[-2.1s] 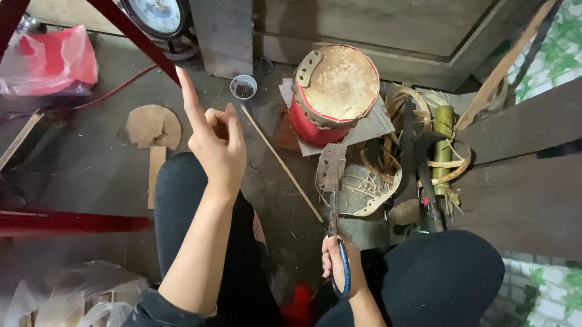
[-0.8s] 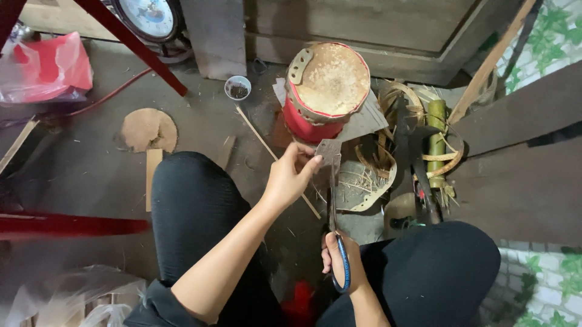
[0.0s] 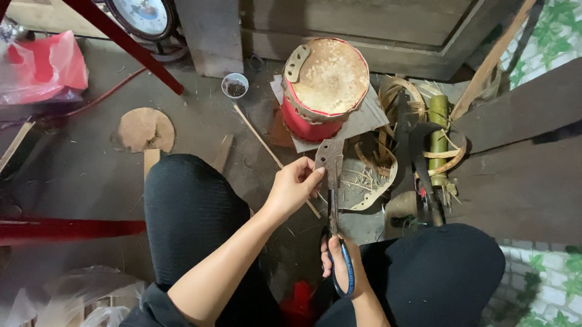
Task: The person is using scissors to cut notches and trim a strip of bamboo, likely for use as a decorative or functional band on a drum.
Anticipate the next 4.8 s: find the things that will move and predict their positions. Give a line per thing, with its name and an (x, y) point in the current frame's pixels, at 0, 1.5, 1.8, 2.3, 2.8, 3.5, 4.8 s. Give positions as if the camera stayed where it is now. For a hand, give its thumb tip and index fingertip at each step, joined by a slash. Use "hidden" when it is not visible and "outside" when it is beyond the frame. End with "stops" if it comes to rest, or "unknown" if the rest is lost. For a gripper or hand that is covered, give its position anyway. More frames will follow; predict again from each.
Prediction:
left hand: (320, 172)/(319, 178) (321, 173)/(318, 178) (321, 172)/(318, 178) (319, 166)/(315, 179) (322, 179)/(317, 186) (319, 187)/(322, 196) (323, 189)/(322, 200)
right hand: (333, 235)/(322, 251) (332, 235)/(322, 253) (332, 235)/(323, 252) (334, 238)/(321, 251) (337, 242)/(324, 251) (337, 249)/(317, 240) (333, 245)/(322, 256)

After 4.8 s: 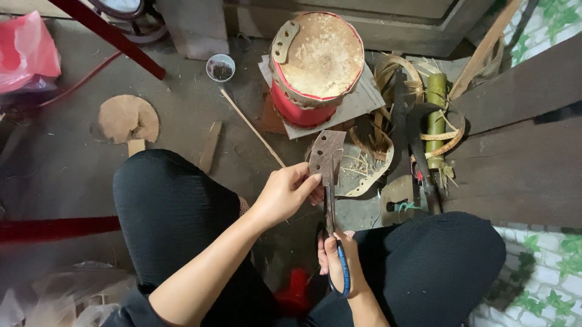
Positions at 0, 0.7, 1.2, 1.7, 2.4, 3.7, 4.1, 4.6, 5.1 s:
short brown leather piece with holes: (326, 156) (324, 158) (324, 155) (328, 152) (332, 155) (323, 161) (324, 165) (325, 166) (320, 171)
left hand: (317, 178)/(315, 190) (316, 179)/(318, 188) (315, 178)/(316, 187) (322, 181)/(315, 189) (325, 190)/(319, 194) (319, 178)/(316, 193) (321, 182)/(322, 195) (323, 184)/(323, 197) (311, 173)/(310, 187)
right hand: (328, 236)/(317, 246) (333, 235)/(317, 246) (333, 238)/(316, 246) (326, 237)/(317, 240) (333, 239)/(318, 234) (330, 237)/(318, 249) (332, 236)/(319, 249) (334, 234)/(324, 248) (336, 242)/(319, 250)

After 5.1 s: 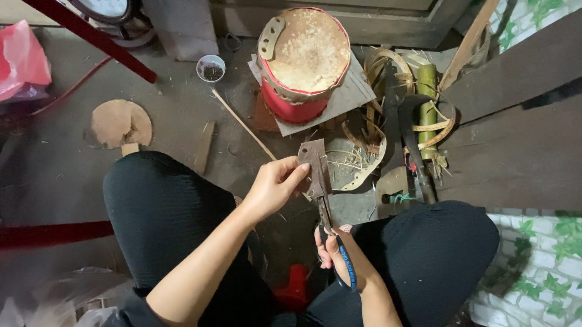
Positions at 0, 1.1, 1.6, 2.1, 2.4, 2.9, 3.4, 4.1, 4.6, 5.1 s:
blue-handled scissors: (327, 226) (325, 226) (330, 224) (358, 214) (361, 216) (363, 216) (356, 211) (342, 204) (352, 205) (358, 199)
short brown leather piece with holes: (314, 167) (317, 169) (322, 170) (369, 162) (382, 168) (383, 169) (371, 168) (353, 161) (366, 156) (371, 157)
round tan hide disc: (121, 124) (121, 124) (121, 124) (121, 124) (121, 124) (121, 124) (110, 122) (118, 101) (271, 85) (418, 69)
flat light wooden slat: (130, 149) (130, 149) (130, 149) (130, 149) (130, 149) (130, 149) (130, 149) (130, 149) (130, 159) (130, 165)
left hand: (305, 169)/(305, 184) (307, 169)/(303, 186) (312, 171)/(309, 188) (213, 147)/(216, 147) (179, 164)/(179, 172) (193, 184)/(195, 189) (140, 152)/(139, 157) (103, 99)/(99, 114) outside (357, 107)/(354, 87)
right hand: (332, 237)/(316, 246) (326, 232)/(312, 244) (332, 227)/(320, 245) (373, 219)/(338, 229) (385, 220)/(343, 233) (388, 219)/(343, 234) (376, 212)/(337, 233) (359, 202)/(323, 223) (366, 202)/(328, 222) (374, 203)/(334, 228)

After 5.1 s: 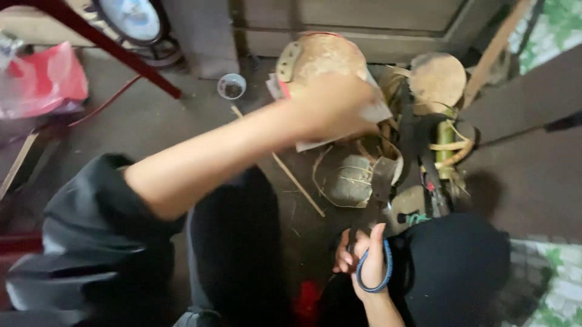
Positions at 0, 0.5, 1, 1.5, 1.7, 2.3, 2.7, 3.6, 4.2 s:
blue-handled scissors: (371, 220) (354, 218) (345, 218) (352, 222) (357, 223) (355, 222) (354, 224) (406, 233) (423, 242)
short brown leather piece with holes: (385, 177) (363, 177) (352, 178) (363, 180) (368, 183) (371, 181) (368, 180) (439, 198) (468, 209)
flat light wooden slat: (148, 185) (147, 181) (156, 180) (221, 167) (222, 164) (230, 141) stops
long curled hide strip with holes: (364, 193) (364, 193) (364, 193) (364, 193) (364, 193) (364, 193) (364, 193) (372, 189) (408, 150)
left hand: (370, 129)/(367, 109) (154, 192)/(146, 192) (161, 204)/(155, 203) (224, 187)/(207, 179) (223, 183)/(210, 181) (184, 163)/(183, 157) (201, 194)/(200, 186) (352, 208)/(351, 207) (364, 174)/(375, 145)
right hand: (387, 225)/(346, 248) (371, 217)/(337, 241) (361, 216)/(328, 242) (369, 220)/(335, 247) (373, 224)/(337, 247) (371, 226)/(334, 243) (368, 225)/(332, 242) (422, 248)/(371, 249) (445, 260)/(388, 251)

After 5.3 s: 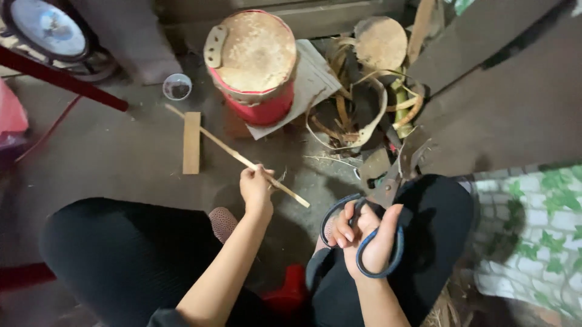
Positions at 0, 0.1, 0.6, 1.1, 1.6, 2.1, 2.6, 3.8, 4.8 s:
blue-handled scissors: (380, 200) (405, 212) (564, 304) (461, 247) (311, 192) (291, 212) (292, 217) (294, 218) (298, 219)
short brown leather piece with holes: (414, 154) (443, 160) (387, 149) (339, 140) (299, 132) (265, 158) (267, 160) (262, 162) (271, 163)
long thin bamboo stick: (237, 155) (222, 153) (525, 106) (409, 118) stops
left hand: (258, 168)/(259, 166) (258, 177)/(260, 172) (580, 209)/(504, 145) (256, 146)/(259, 162) (219, 174)/(219, 172) (248, 158)/(252, 175) (254, 158)/(263, 169) (251, 165)/(259, 184) (258, 167)/(265, 182)
right hand: (405, 208)/(351, 219) (436, 230)/(369, 232) outside (510, 282)/(423, 253) (309, 195)/(300, 218) (289, 221)/(294, 238) (296, 226)/(282, 241) (293, 230)/(291, 240) (292, 229)/(297, 245)

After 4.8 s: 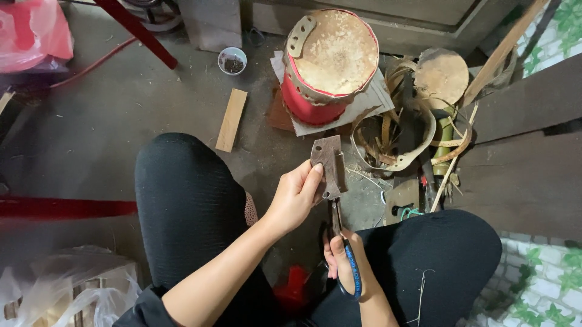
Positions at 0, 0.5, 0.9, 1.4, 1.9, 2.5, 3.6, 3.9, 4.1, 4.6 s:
short brown leather piece with holes: (328, 167) (335, 172) (333, 173) (327, 180) (326, 179) (330, 182) (337, 191) (335, 188) (335, 187) (339, 196)
left hand: (319, 168)/(321, 185) (325, 175)/(325, 191) (321, 171)/(321, 193) (316, 167)/(317, 184) (316, 169)/(315, 182) (321, 173)/(324, 181) (327, 180)/(326, 193) stops
right hand: (333, 237)/(326, 252) (344, 236)/(321, 244) (342, 238)/(325, 244) (336, 243)/(318, 250) (331, 240)/(321, 253) (332, 240)/(323, 249) (338, 237)/(323, 241) stops

